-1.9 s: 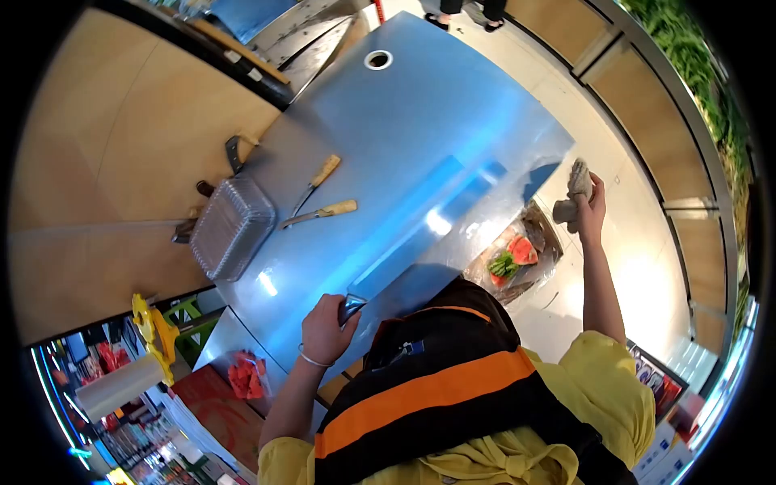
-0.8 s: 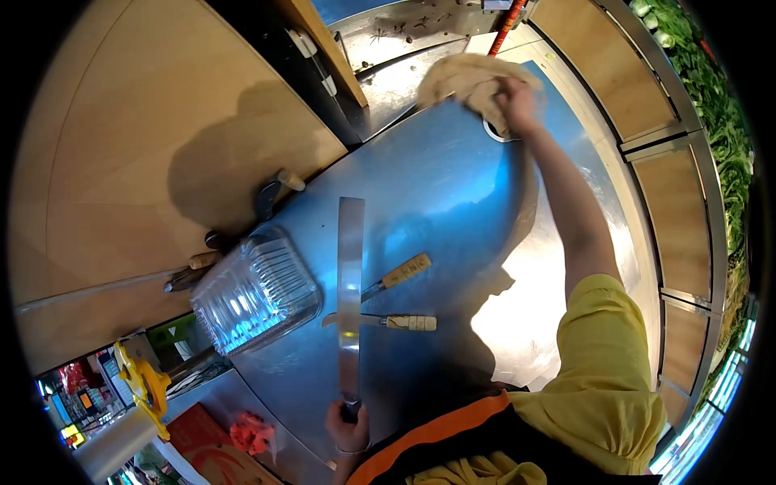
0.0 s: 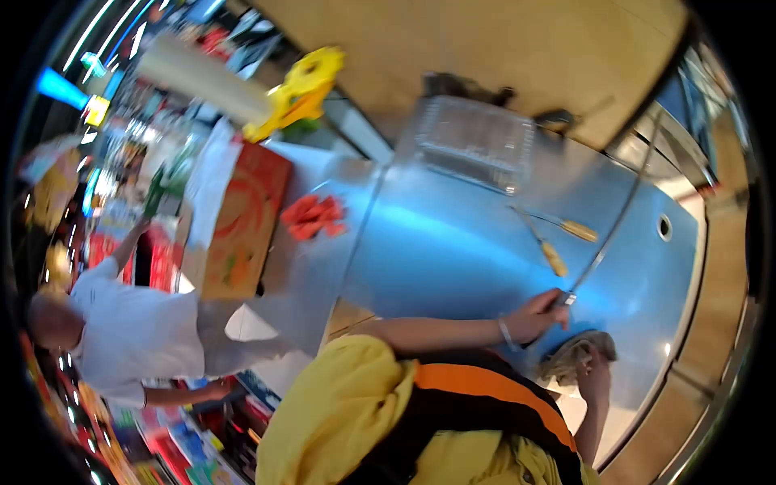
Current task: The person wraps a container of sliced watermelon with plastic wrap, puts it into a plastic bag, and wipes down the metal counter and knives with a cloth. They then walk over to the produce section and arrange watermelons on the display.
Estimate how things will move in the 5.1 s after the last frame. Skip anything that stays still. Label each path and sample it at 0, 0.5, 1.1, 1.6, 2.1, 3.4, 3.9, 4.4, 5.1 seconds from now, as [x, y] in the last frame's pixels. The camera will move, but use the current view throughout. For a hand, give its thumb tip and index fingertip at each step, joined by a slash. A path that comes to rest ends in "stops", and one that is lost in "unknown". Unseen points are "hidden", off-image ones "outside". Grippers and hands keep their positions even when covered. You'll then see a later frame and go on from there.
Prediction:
beige cleaning cloth: [575, 355] [584, 348] [590, 342] [590, 342] [589, 351] [574, 342] [608, 351] [566, 359] [607, 354]
long metal-handled knife: [612, 230] [636, 242] [645, 139] [594, 134] stops
wide hooked knife with wooden handle: [541, 242] [541, 242] [541, 242] [543, 244] [569, 310] [555, 320] [587, 219] [549, 271] [546, 312]
narrow curved knife with wooden handle: [563, 224] [563, 224] [563, 224] [563, 224] [563, 224] [563, 224] [576, 231] [554, 275] [550, 320]
left hand: [564, 314]/[568, 307] [578, 344]/[587, 332] [536, 278]/[533, 287] [558, 254]/[544, 284] [561, 331]/[556, 330] [541, 315]/[548, 303] [588, 236]/[579, 233] [545, 306]/[559, 278] [522, 358]/[532, 330]
right hand: [581, 363]/[594, 343] [626, 354]/[645, 337] [678, 129]/[690, 130] [630, 221]/[643, 209] [592, 358]/[600, 353] [579, 371]/[588, 346] [616, 342]/[637, 340] [566, 366]/[587, 351] [600, 374]/[621, 363]

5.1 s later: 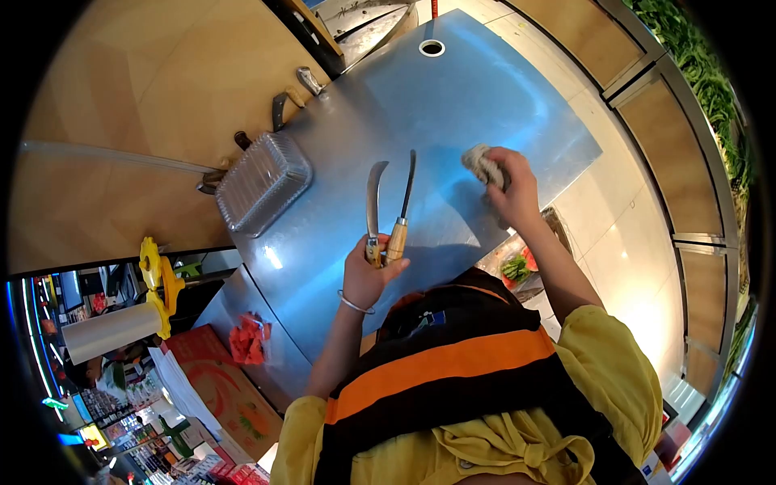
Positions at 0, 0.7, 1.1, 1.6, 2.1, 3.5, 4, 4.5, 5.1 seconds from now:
beige cleaning cloth: [484, 167] [472, 166] [479, 211] [479, 211] [479, 211] [479, 211] [451, 198] [359, 113] [300, 144]
wide hooked knife with wooden handle: [373, 218] [365, 226] [353, 183] [321, 164] [328, 145] [293, 90] stops
narrow curved knife with wooden handle: [403, 213] [403, 224] [365, 165] [316, 81] [289, 84] hidden hidden hidden hidden
stack of clear plastic containers: [263, 184] [263, 184] [263, 184] [263, 184] [263, 184] [263, 184] [259, 187] [276, 250] [287, 253]
left hand: [406, 262]/[389, 238] [383, 256]/[367, 235] [373, 184]/[372, 179] [319, 163]/[329, 163] [319, 142]/[331, 142] [314, 122]/[300, 120] [294, 156]/[280, 147] [261, 247]/[238, 239] [248, 262]/[226, 261]
right hand: [490, 185]/[486, 157] [477, 168]/[466, 150] [376, 196]/[377, 176] [328, 81]/[323, 72] [293, 88]/[287, 76] [284, 104]/[281, 80] [443, 199]/[436, 171] [344, 102]/[355, 82] [283, 136]/[283, 124]

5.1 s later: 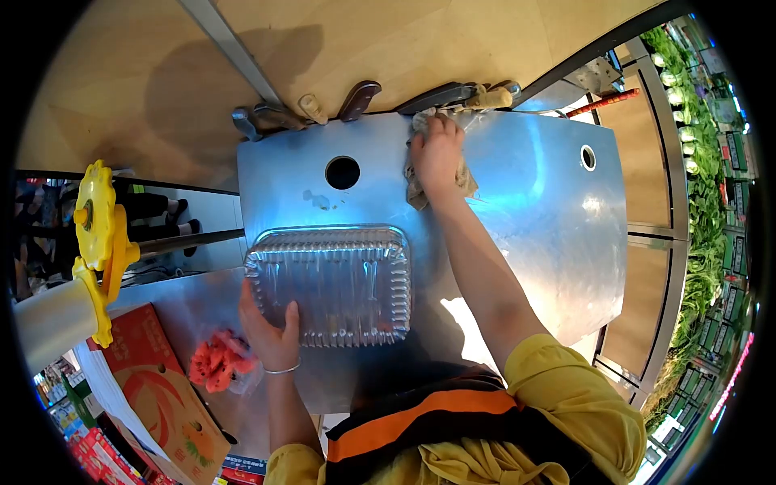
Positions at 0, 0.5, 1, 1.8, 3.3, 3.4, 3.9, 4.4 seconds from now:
beige cleaning cloth: [436, 164] [435, 154] [398, 170] [421, 193] [450, 221] [449, 223] [453, 225] [461, 216]
stack of clear plastic containers: [329, 286] [339, 291] [349, 293] [372, 319] stops
left hand: [291, 305]/[247, 282] [291, 313]/[250, 288] [296, 322]/[268, 293] [312, 347]/[284, 313] [432, 187]/[425, 168] [433, 187]/[423, 171] [435, 196]/[427, 180] [430, 196]/[425, 181]
right hand: [423, 135]/[433, 120] [430, 136]/[441, 120] [385, 142]/[394, 118] [429, 173]/[411, 155] [438, 138]/[437, 119] [433, 137]/[433, 115] [434, 140]/[430, 114] [452, 141]/[441, 114]

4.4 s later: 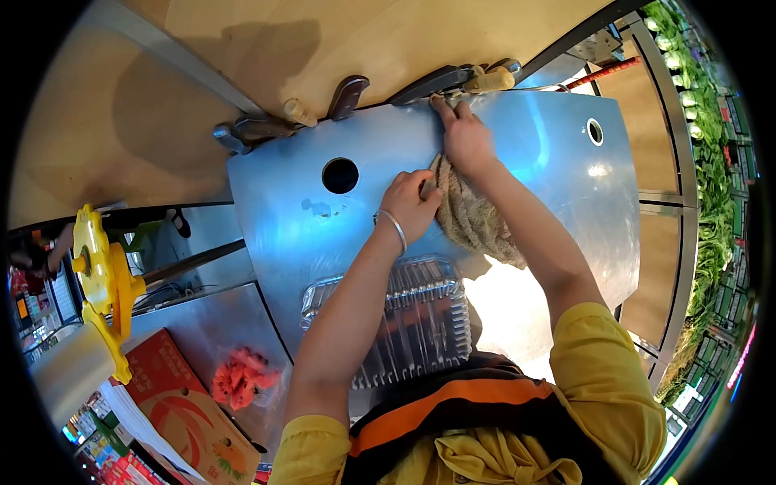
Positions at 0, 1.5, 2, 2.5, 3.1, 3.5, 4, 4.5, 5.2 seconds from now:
beige cleaning cloth: [470, 209] [347, 171] [335, 218] [323, 243] [460, 158] [507, 225] [566, 220] [562, 181] [605, 202]
stack of clear plastic containers: [390, 321] [397, 324] [414, 334] [436, 338] [443, 345] [466, 334] [463, 334] [488, 319] [492, 315]
left hand: [436, 192]/[429, 176] [343, 366]/[309, 338] [371, 381]/[325, 345] [396, 386]/[342, 358] [402, 389]/[350, 357] [429, 375]/[385, 348] [426, 372]/[389, 338] [447, 371]/[416, 337] [456, 363]/[428, 336]
right hand: [453, 129]/[438, 101] [254, 177]/[255, 167] [265, 291]/[256, 287] [257, 292]/[251, 289] [450, 202]/[426, 179] [426, 273]/[398, 262] [503, 184]/[507, 153] [578, 110]/[586, 94] [636, 217]/[643, 211]

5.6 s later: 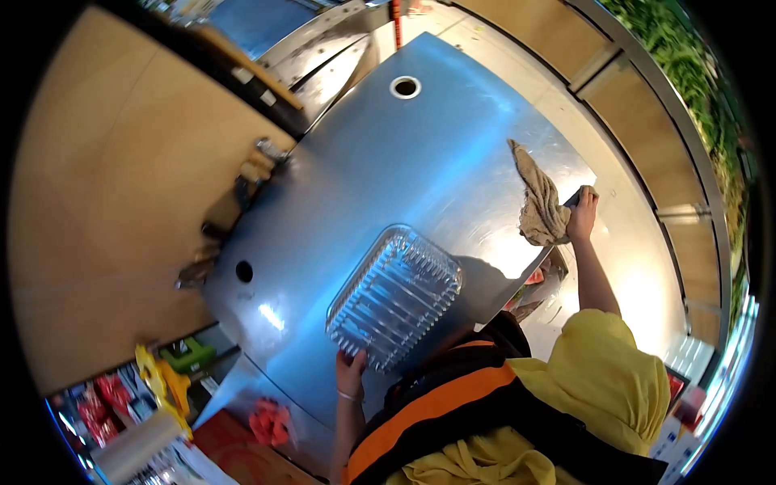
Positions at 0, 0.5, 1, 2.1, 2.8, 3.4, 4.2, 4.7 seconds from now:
beige cleaning cloth: [541, 204] [457, 249] [461, 230] [433, 302] [422, 307] [498, 169] [423, 332] [479, 239]
stack of clear plastic containers: [394, 297] [380, 302] [300, 448] [255, 451] [282, 414] [253, 468] [245, 326] [230, 298]
left hand: [362, 352]/[351, 343] [336, 345]/[355, 332] [313, 484]/[306, 466] [274, 482]/[266, 467] [271, 458]/[268, 432] outside [236, 359]/[237, 344] [210, 322]/[216, 310]
right hand: [574, 205]/[579, 185] [465, 280]/[458, 251] [443, 259]/[437, 231] [419, 347]/[398, 341] [444, 339]/[430, 325] [473, 192]/[479, 169] [433, 373]/[423, 371] [485, 272]/[484, 252]

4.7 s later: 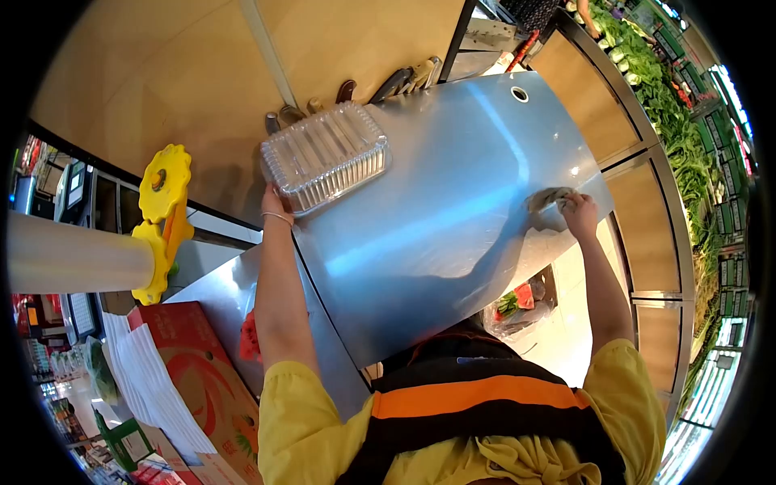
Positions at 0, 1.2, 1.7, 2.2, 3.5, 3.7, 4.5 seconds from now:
left hand: [272, 177]/[285, 170] [492, 419]/[486, 406] [509, 402]/[501, 396] [563, 371]/[553, 368] [613, 252]/[614, 257] [624, 234]/[623, 240] [543, 73]/[539, 78]
right hand: [566, 210]/[568, 197] [546, 383]/[537, 386] [558, 422]/[555, 424] [590, 412]/[588, 414] [646, 198]/[645, 201] [633, 160]/[632, 162] [596, 105]/[598, 107]

